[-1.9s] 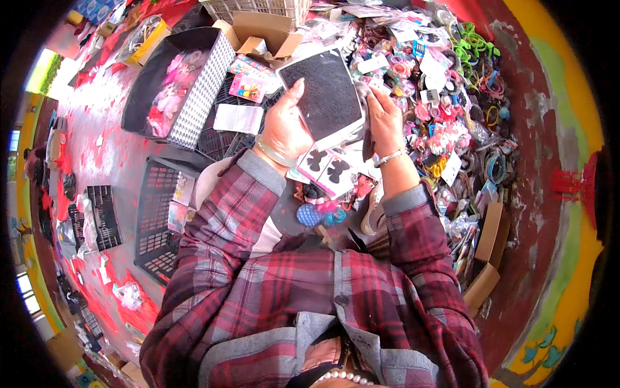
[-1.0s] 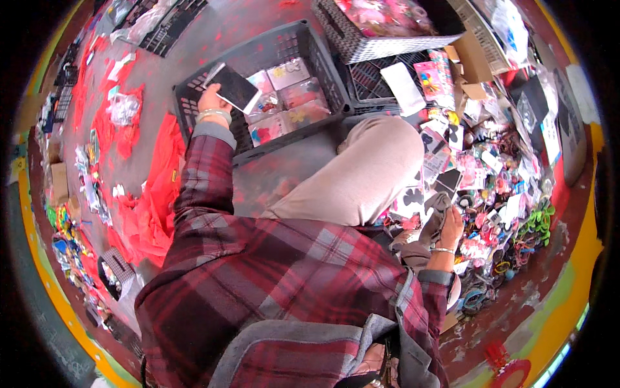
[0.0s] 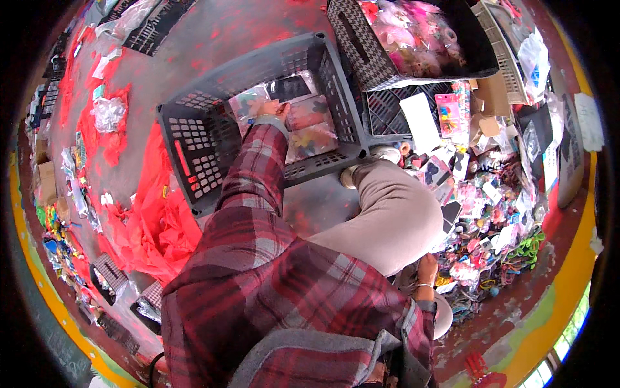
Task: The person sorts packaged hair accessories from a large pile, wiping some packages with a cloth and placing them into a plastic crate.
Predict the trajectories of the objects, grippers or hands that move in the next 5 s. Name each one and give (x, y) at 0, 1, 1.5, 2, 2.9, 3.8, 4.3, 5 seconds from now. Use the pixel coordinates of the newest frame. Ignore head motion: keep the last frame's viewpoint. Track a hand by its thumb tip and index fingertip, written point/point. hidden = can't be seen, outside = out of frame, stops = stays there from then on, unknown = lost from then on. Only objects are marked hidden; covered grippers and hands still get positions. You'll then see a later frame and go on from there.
black rectangular item in white-edged package: (288, 89) (300, 87) hidden hidden hidden hidden hidden hidden
gray wiping cloth: (409, 275) (415, 256) (417, 283) (423, 293) (429, 287) (472, 295) (468, 308) (470, 308)
black bow on pink-edged card: (411, 182) (411, 182) (411, 182) (411, 182) (425, 175) (509, 230) (535, 256) (531, 268)
black bow on pink-edged card: (411, 205) (411, 205) (411, 205) (411, 205) (427, 198) (491, 262) (508, 299) (504, 295)
black bow on pink-edged card: (417, 238) (417, 238) (417, 238) (417, 238) (435, 228) (481, 318) (494, 362) (488, 334)
clear plastic outer bag: (426, 241) (426, 241) (426, 241) (426, 241) (454, 226) (509, 349) (512, 380) (521, 365)
left hand: (274, 99)/(275, 99) (298, 82)/(296, 85) (492, 200)/(488, 186) (382, 192)/(375, 195) (407, 183)/(405, 182) (482, 222)/(488, 214) (508, 241)/(517, 232) (506, 243)/(512, 237)
right hand: (422, 254)/(423, 251) (430, 255)/(429, 256) (429, 278)/(427, 278) (431, 294)/(429, 295) (435, 291)/(434, 292) (480, 305)/(486, 295) (491, 302)/(491, 295) (491, 300)/(495, 274)

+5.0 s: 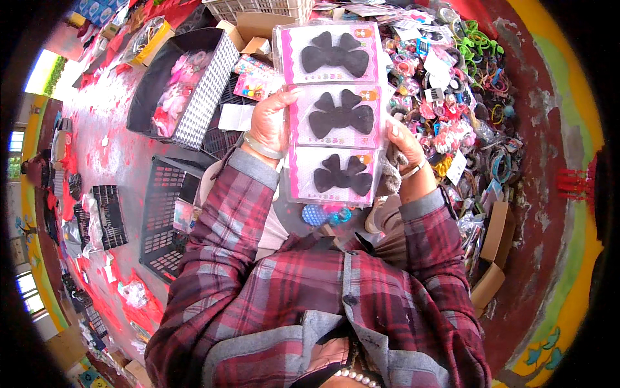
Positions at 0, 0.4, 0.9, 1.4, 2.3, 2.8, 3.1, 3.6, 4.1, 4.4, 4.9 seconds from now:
gray wiping cloth: (391, 167) (386, 165) (395, 156) (398, 150) (383, 158) (380, 154) (379, 158) (383, 164) (398, 148) (374, 171) (378, 137)
black bow on pink-edged card: (334, 54) (332, 59) (328, 66) (321, 66) (335, 81) (333, 80) (336, 84) (352, 99) (389, 93) (362, 138) (358, 159)
black bow on pink-edged card: (340, 114) (334, 117) (336, 129) (330, 114) (337, 127) (338, 126) (336, 132) (339, 142) (297, 103) (279, 90) (306, 119)
black bow on pink-edged card: (342, 175) (342, 170) (347, 178) (341, 157) (341, 162) (345, 162) (341, 170) (338, 178) (317, 149) (308, 132) (312, 159)
clear plastic outer bag: (336, 114) (336, 112) (344, 112) (346, 107) (347, 116) (347, 115) (351, 119) (354, 128) (308, 103) (290, 98) (306, 101)
left hand: (293, 94)/(304, 78) (289, 93)/(298, 83) (296, 100)/(306, 82) (292, 91)/(292, 83) (300, 103)/(305, 89) (304, 99)/(309, 87) (296, 89)/(309, 87) (307, 97)/(320, 99) (252, 80)/(272, 81) (232, 80)/(254, 78) (258, 83)/(280, 84)
right hand: (394, 130)/(364, 109) (384, 119)/(365, 111) (401, 113)/(389, 111) (404, 112)/(392, 102) (368, 123)/(370, 98) (369, 117)/(377, 100) (366, 119)/(368, 100) (372, 114)/(373, 97) (404, 106)/(401, 98) (372, 140)/(374, 139) (367, 106)/(363, 102)

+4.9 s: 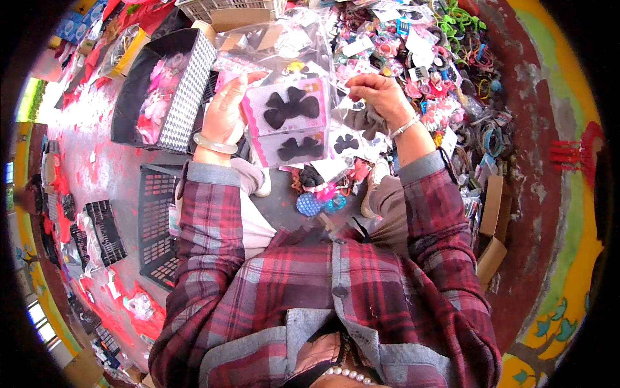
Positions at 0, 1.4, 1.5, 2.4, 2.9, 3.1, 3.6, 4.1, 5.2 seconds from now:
gray wiping cloth: (366, 120) (361, 132) (360, 140) (371, 140) (412, 166) (421, 160) (423, 169) (485, 257) (384, 292)
black bow on pink-edged card: (291, 108) (327, 104) (322, 110) (316, 127) (312, 136) stops
black bow on pink-edged card: (300, 148) (331, 138) (320, 143) hidden hidden (333, 159) stops
clear plastic outer bag: (289, 89) (329, 113) (327, 117) (333, 124) (357, 139) (364, 97) (391, 91) (503, 245) hidden
left hand: (238, 77)/(261, 75) (299, 120)/(301, 124) (298, 118)/(295, 125) (337, 140)/(332, 140) (349, 154)/(347, 149) (332, 123)/(340, 118) (315, 115)/(322, 102) (317, 126)/(321, 129) (337, 144)/(332, 146)
right hand: (352, 89)/(348, 86) (371, 95)/(367, 97) (363, 110)/(362, 113) (360, 108)/(358, 110) (398, 129)/(399, 133) (414, 130)/(415, 128) (424, 124)/(417, 121) (508, 259)/(505, 257) (393, 290)/(396, 291)

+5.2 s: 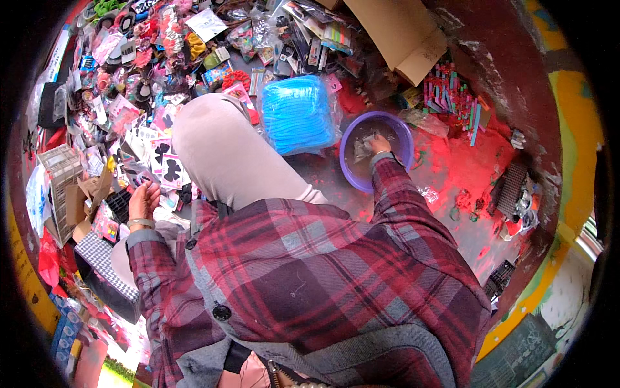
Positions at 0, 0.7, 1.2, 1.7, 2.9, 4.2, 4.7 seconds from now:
gray wiping cloth: (364, 148) (364, 150) (385, 164) (388, 166) (393, 159) (392, 159) (394, 165)
left hand: (143, 183)/(150, 182) (152, 181)/(156, 181) (152, 177)/(158, 174) (153, 176)/(157, 172) (153, 176)/(159, 172) stops
right hand: (367, 139)/(374, 134) (369, 152)/(368, 149) (385, 150)/(381, 146) (390, 158)/(389, 155) (393, 137)/(392, 146) (394, 147)/(394, 152) (395, 152)/(394, 157)

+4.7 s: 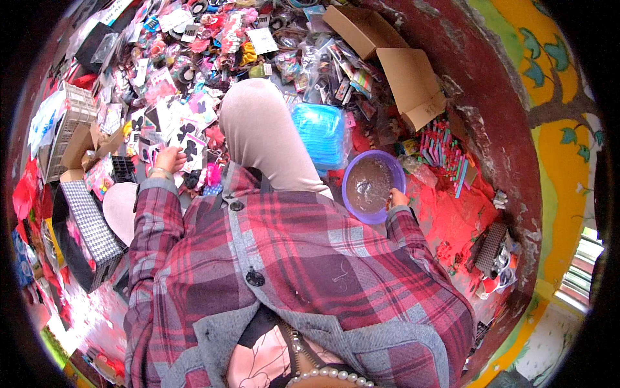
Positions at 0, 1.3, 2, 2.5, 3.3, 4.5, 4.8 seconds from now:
gray wiping cloth: (388, 201) (150, 76) (168, 64) (152, 78) (89, 115) (85, 142) (82, 159)
black bow on pink-edged card: (191, 150) (191, 150) (159, 129) (147, 147) (89, 170) (75, 166) (85, 167)
left hand: (177, 147)/(182, 148) (197, 162)/(183, 152) (162, 137)/(164, 134) (152, 150)/(151, 142) (93, 176)/(93, 172) (77, 163)/(78, 141) (92, 167)/(85, 146)
right hand: (391, 189)/(390, 193) (149, 56)/(137, 65) (165, 44)/(162, 41) (145, 55)/(141, 51) (82, 79)/(80, 80) (90, 132)/(75, 130) (90, 148)/(75, 151)

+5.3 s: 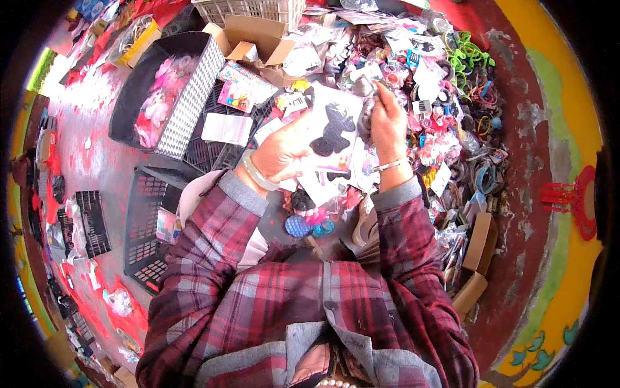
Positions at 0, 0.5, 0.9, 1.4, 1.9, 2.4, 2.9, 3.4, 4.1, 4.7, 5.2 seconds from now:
gray wiping cloth: (366, 105) (307, 107) (286, 136) (343, 108) (290, 128) (323, 115) (286, 126) (341, 100) (296, 121) (350, 149) (353, 158)
black bow on pink-edged card: (333, 131) (307, 123) (289, 96) (292, 98) (279, 117) (306, 117) (309, 102) (319, 136) (317, 101) (328, 67) (328, 103)
left hand: (316, 155)/(332, 110) (280, 92)/(308, 85) (268, 93)/(282, 88) (277, 98)/(274, 73) (260, 90)/(293, 82) (272, 85)/(317, 84) (265, 91)/(304, 91) (301, 132)/(333, 98) (274, 94)/(308, 86) (312, 127)/(320, 81) (337, 166)/(343, 114)
right hand: (375, 98)/(376, 84) (320, 123)/(316, 97) (305, 147)/(287, 130) (357, 109)/(353, 83) (315, 137)/(295, 117) (339, 120)/(332, 94) (310, 144)/(291, 123) (356, 105)/(352, 80) (318, 133)/(305, 111) (349, 103)/(333, 118) (352, 123)/(346, 134)

